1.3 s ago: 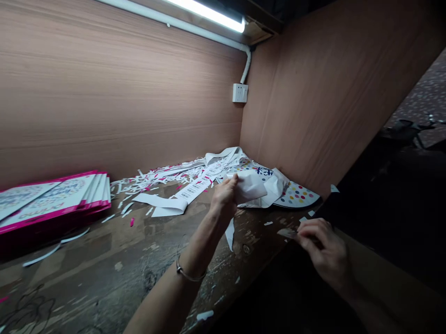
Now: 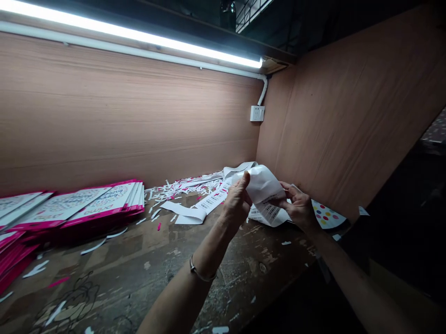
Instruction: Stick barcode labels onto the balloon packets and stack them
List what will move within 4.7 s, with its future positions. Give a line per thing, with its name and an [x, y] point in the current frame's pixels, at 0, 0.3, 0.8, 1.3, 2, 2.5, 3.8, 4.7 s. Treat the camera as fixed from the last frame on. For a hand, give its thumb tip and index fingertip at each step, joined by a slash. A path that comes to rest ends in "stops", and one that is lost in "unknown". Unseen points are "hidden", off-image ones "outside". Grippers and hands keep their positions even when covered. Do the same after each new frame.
long white barcode label strip: [265, 187] [267, 195] [272, 200] [274, 202] [267, 200] [279, 204] [276, 203] [243, 194]
white barcode sticker: hidden hidden [276, 193] [287, 242] [303, 261] [312, 281] stops
left hand: [250, 172]/[255, 176] [258, 182]/[260, 186] [274, 185]/[274, 195] [260, 183]/[263, 187] [256, 189]/[261, 189] [263, 185]/[267, 188] [266, 184]/[270, 192] [302, 333]/[304, 293]
right hand: [272, 199]/[273, 183] [272, 195]/[275, 181] [279, 200]/[276, 201] [305, 242]/[301, 244] [307, 258]/[309, 265] [289, 222]/[290, 205] [292, 226]/[284, 227] unknown

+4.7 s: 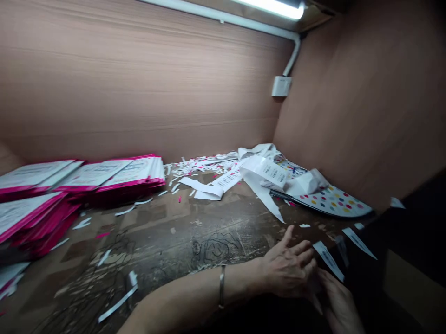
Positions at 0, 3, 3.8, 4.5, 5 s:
bunch of pink and white balloon packets: [129, 173] [111, 181] [116, 173] [146, 206] [181, 216]

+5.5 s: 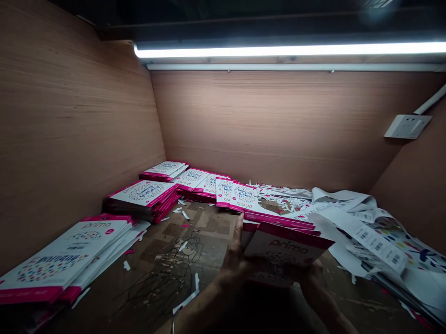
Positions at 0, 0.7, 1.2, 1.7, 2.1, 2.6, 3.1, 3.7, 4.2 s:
bunch of pink and white balloon packets: [282, 250] [283, 252] [286, 254] [295, 270] [286, 265] [261, 261] [256, 264] [259, 267] [260, 268]
left hand: [269, 266]/[252, 224] [274, 294]/[248, 227] unknown
right hand: [287, 267]/[289, 255] [290, 276]/[293, 272] [285, 277]/[280, 267] unknown

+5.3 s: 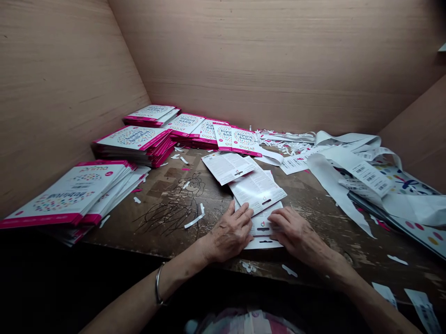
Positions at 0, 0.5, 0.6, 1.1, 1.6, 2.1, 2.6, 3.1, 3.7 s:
bunch of pink and white balloon packets: [254, 202] [255, 198] [256, 197] [251, 201] [246, 211] [246, 212] [243, 216] [245, 217] [250, 235]
left hand: [252, 236]/[252, 227] [247, 226]/[250, 216] [250, 233]/[251, 217] [245, 250]/[247, 247] [220, 278]/[230, 271] [231, 259]/[236, 256] [225, 280]/[239, 261] [230, 282]/[241, 266] [236, 306]/[250, 285]
right hand: [276, 231]/[270, 228] [294, 240]/[269, 222] [294, 241]/[270, 222] [274, 218]/[269, 218] [278, 204]/[275, 207] [270, 260]/[255, 250] [267, 290]/[260, 259] [264, 277]/[257, 257] [295, 296]/[271, 280]

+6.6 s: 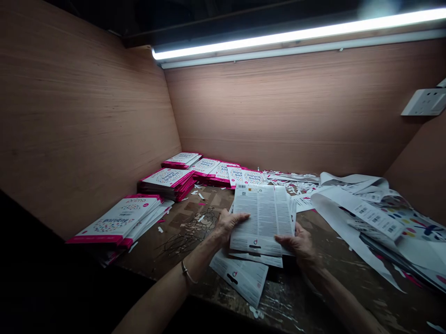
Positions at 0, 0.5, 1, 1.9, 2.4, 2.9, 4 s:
bunch of pink and white balloon packets: [261, 223] [260, 221] [253, 230] [250, 238] [254, 243] [242, 217] [274, 254]
right hand: [278, 236]/[281, 223] [282, 241]/[288, 219] [272, 246]/[278, 221] [286, 226]/[283, 223] [310, 211]/[304, 204] unknown

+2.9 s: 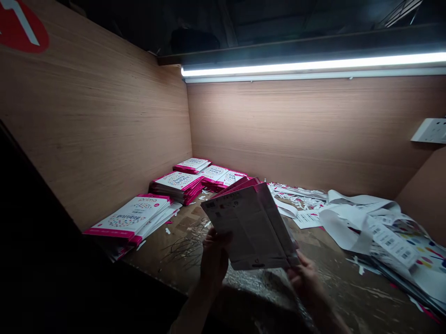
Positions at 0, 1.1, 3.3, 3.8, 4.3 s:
bunch of pink and white balloon packets: [249, 226] [281, 269] [260, 240] [260, 240] [267, 250]
short white backing paper band: hidden hidden [284, 186] [283, 185] [273, 181]
left hand: [233, 235]/[229, 225] [250, 242]/[249, 230] unknown

